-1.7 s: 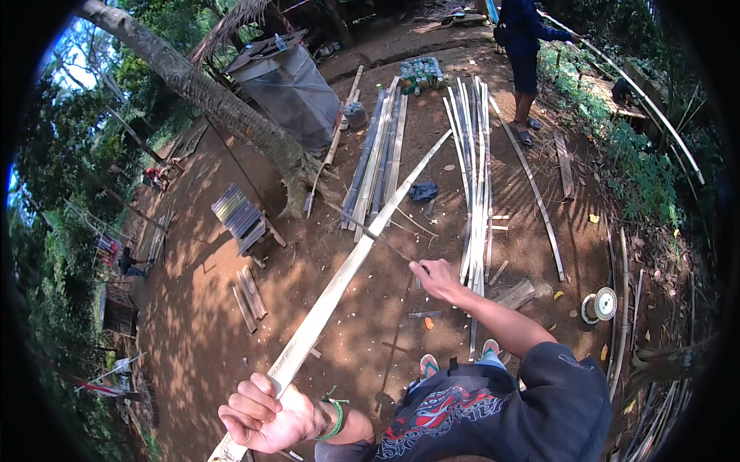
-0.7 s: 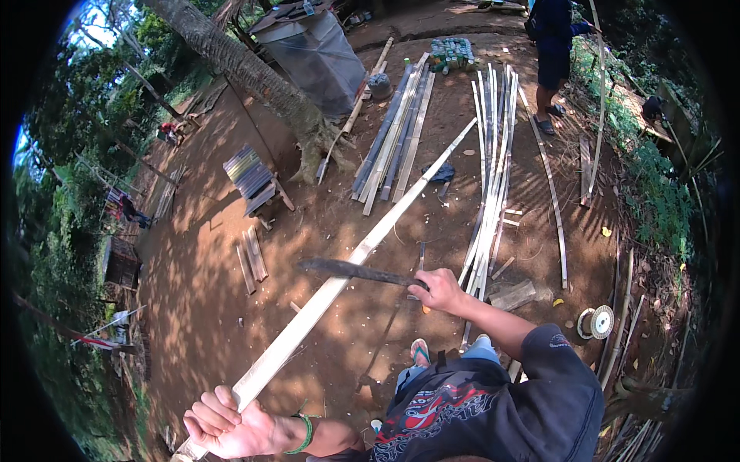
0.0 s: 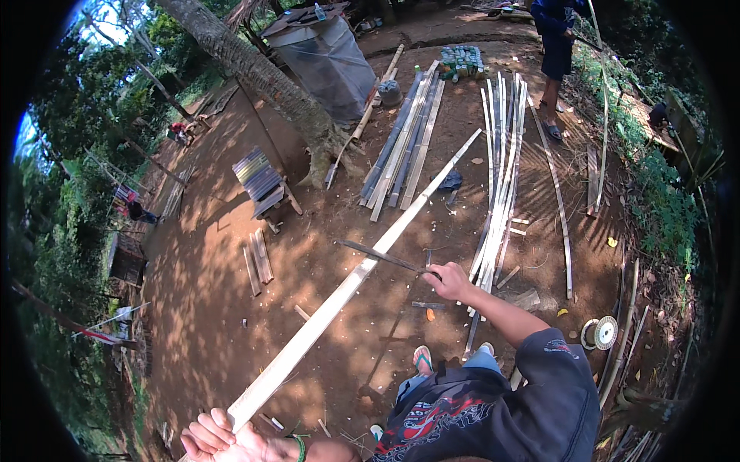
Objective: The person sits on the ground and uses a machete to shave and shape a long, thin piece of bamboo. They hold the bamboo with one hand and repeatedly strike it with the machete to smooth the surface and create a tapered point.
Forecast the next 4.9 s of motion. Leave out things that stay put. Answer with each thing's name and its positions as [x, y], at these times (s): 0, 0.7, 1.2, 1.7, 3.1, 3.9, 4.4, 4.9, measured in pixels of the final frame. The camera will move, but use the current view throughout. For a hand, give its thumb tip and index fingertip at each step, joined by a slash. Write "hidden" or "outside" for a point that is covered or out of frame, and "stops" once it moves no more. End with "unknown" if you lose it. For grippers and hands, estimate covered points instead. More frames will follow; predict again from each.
long thin bamboo strip: [351, 283] [342, 295] [318, 345] [309, 330] [382, 295] [395, 271] [393, 286] [392, 277]
machete: [391, 260] [412, 224] [423, 229] [422, 170] [345, 290] [386, 260] [342, 301] [410, 249]
left hand: [177, 430]/[209, 448] [182, 460]/[208, 437] outside/[194, 456] outside/[222, 436] [362, 334]/[349, 329] [336, 333]/[325, 332] [325, 354]/[320, 347] [314, 355]/[309, 345]
right hand: [432, 265]/[442, 268] [418, 260]/[422, 279] [416, 246]/[409, 258] [405, 183]/[409, 190] [405, 360]/[413, 369] [417, 313]/[426, 322] [415, 327]/[427, 332] [435, 302]/[441, 315]

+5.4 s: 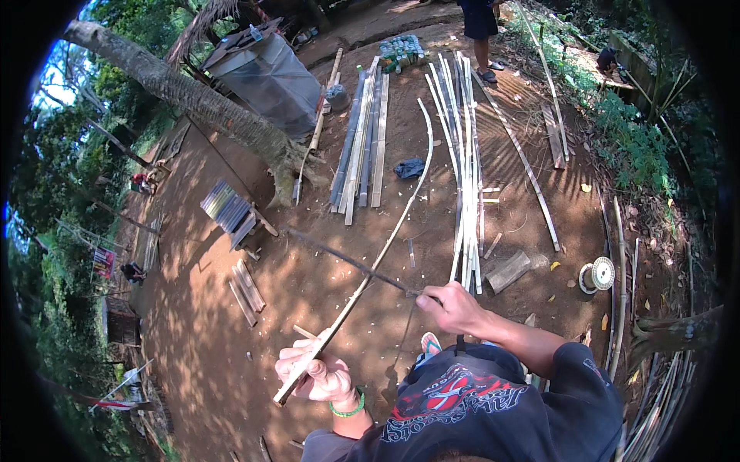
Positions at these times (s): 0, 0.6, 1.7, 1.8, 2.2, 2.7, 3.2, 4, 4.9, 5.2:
long thin bamboo strip: [378, 261] [344, 273] [284, 323] [288, 319] [302, 328] [257, 347] [223, 344] [225, 340] [263, 321] [272, 320]
machete: [364, 269] [386, 239] [336, 304] [355, 265] [361, 295] [343, 283] [270, 312] [346, 264] [297, 293] [341, 245]
left hand: [313, 365]/[312, 360] [261, 401]/[273, 393] [231, 412]/[243, 409] [230, 416]/[244, 413] outside/[235, 449] outside/[230, 447] [181, 413]/[202, 405] [180, 410]/[202, 414] [185, 417]/[208, 422] [183, 425]/[206, 430]
right hand: [422, 293]/[433, 300] [412, 277]/[425, 288] [371, 310]/[391, 309] [385, 283]/[404, 288] [394, 310]/[409, 315] [373, 313]/[390, 328] [296, 346]/[314, 346] [348, 290]/[369, 299] [329, 300]/[349, 300] [356, 262]/[375, 268]

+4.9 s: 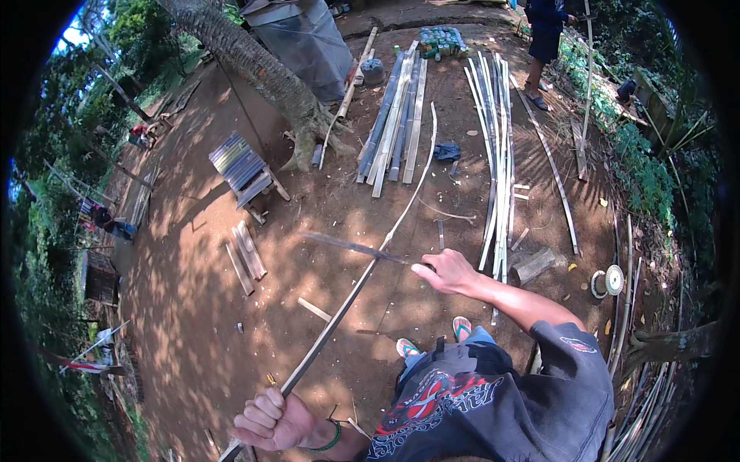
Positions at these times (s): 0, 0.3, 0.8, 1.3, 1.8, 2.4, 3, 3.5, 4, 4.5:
long thin bamboo strip: [364, 277] [374, 277] [374, 263] [345, 268] [318, 274] [325, 300] [329, 283] [333, 270] [286, 264] [329, 229]
machete: [370, 251] [420, 202] [452, 194] [402, 190] [392, 173] [349, 241] [327, 258] [377, 209] [334, 248] [397, 173]
left hand: [224, 438]/[263, 441] [220, 452]/[258, 455] outside [210, 458]/[241, 459] outside/[232, 426] outside/[286, 457] outside/[280, 449] [248, 460]/[270, 447] [209, 423]/[232, 421] [217, 457]/[245, 443]
right hand: [417, 260]/[432, 263] [439, 221]/[452, 233] [451, 214]/[456, 232] [382, 208]/[387, 209] [368, 189]/[375, 191] [388, 294]/[392, 302] [390, 287]/[402, 291] [407, 245]/[417, 257] [378, 261]/[388, 265] [410, 195]/[421, 209]

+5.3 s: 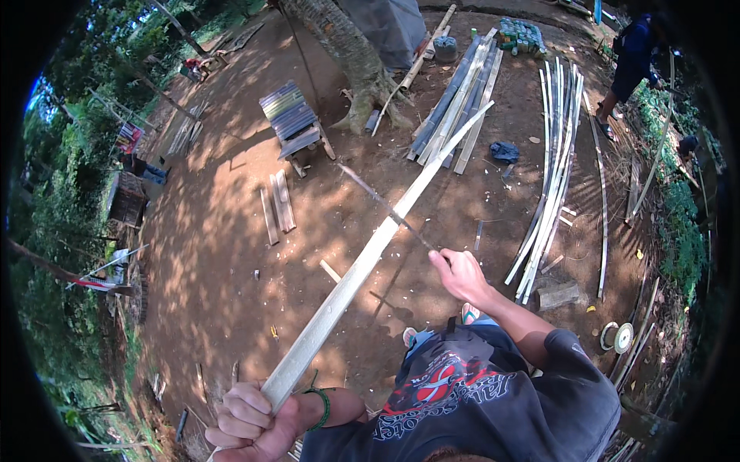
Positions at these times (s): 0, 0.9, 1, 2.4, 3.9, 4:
long thin bamboo strip: [368, 259] [373, 224] [365, 226] [367, 293] [375, 271] [379, 270]
machete: [395, 216] [438, 190] [424, 192] [405, 241] [373, 273] [408, 252]
left hand: [214, 455]/[249, 440] [188, 438]/[215, 431] [187, 439]/[215, 433] [256, 411]/[287, 388] [242, 412]/[271, 397] [241, 404]/[271, 391]
right hand: [431, 258]/[441, 269] [454, 215]/[463, 230] [450, 222]/[458, 234] [420, 285]/[426, 297] [427, 293]/[435, 297] [435, 285]/[442, 289]

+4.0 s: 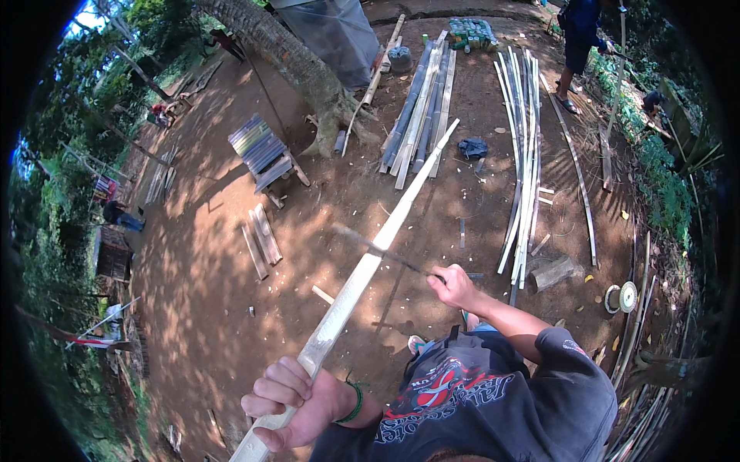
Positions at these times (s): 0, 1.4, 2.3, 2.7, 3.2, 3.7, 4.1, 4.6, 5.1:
long thin bamboo strip: [367, 267] [372, 255] [437, 266] [436, 254] [435, 247] [444, 239] [433, 237] [392, 248] [389, 247]
machete: [393, 256] [393, 240] [440, 219] [453, 207] [416, 239] [446, 201] [442, 200] [418, 224] [424, 212]
left hand: [255, 423]/[284, 407] [276, 402]/[292, 383] outside/[323, 441] outside/[318, 444] outside/[322, 441] outside/[303, 432] outside/[293, 427] [252, 442]/[269, 391] [289, 420]/[286, 406]
right hand: [426, 282]/[434, 285] [437, 260]/[448, 265] [475, 258]/[487, 270] [485, 248]/[490, 261] [468, 260]/[474, 268] [477, 238]/[484, 250] [472, 239]/[477, 251] [444, 269]/[448, 280] [443, 245]/[453, 258]

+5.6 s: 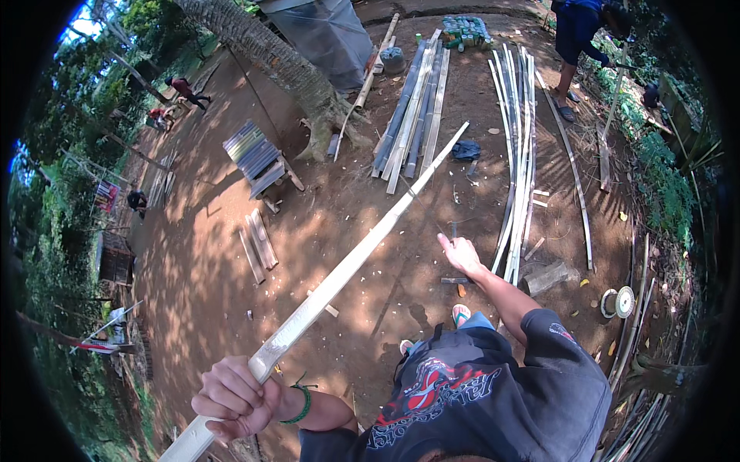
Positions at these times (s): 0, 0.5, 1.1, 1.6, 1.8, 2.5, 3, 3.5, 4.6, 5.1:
long thin bamboo strip: [349, 266] [358, 276] [347, 302] [372, 304] [361, 289] [371, 259] [381, 243] [385, 223] [334, 299] [323, 284]
machete: [421, 208] [364, 252] [405, 236] [430, 231] [344, 299] [452, 199] [448, 193] [480, 183] [410, 223] [380, 221]
left hand: [211, 430]/[231, 416] [195, 450]/[227, 433] [213, 447]/[244, 420] [220, 450]/[253, 422] [214, 453]/[244, 424] [193, 429]/[226, 405] [186, 431]/[218, 408] [174, 411]/[207, 395] [255, 437]/[237, 371] [233, 417]/[281, 379]
right hand: [440, 242]/[449, 256] [403, 293]/[413, 303] [433, 279]/[443, 293] [452, 267]/[460, 283] [413, 311]/[424, 313] [465, 222]/[473, 240] [464, 210]/[473, 222] [475, 198]/[479, 213] [389, 234]/[393, 242] [400, 280]/[401, 291]

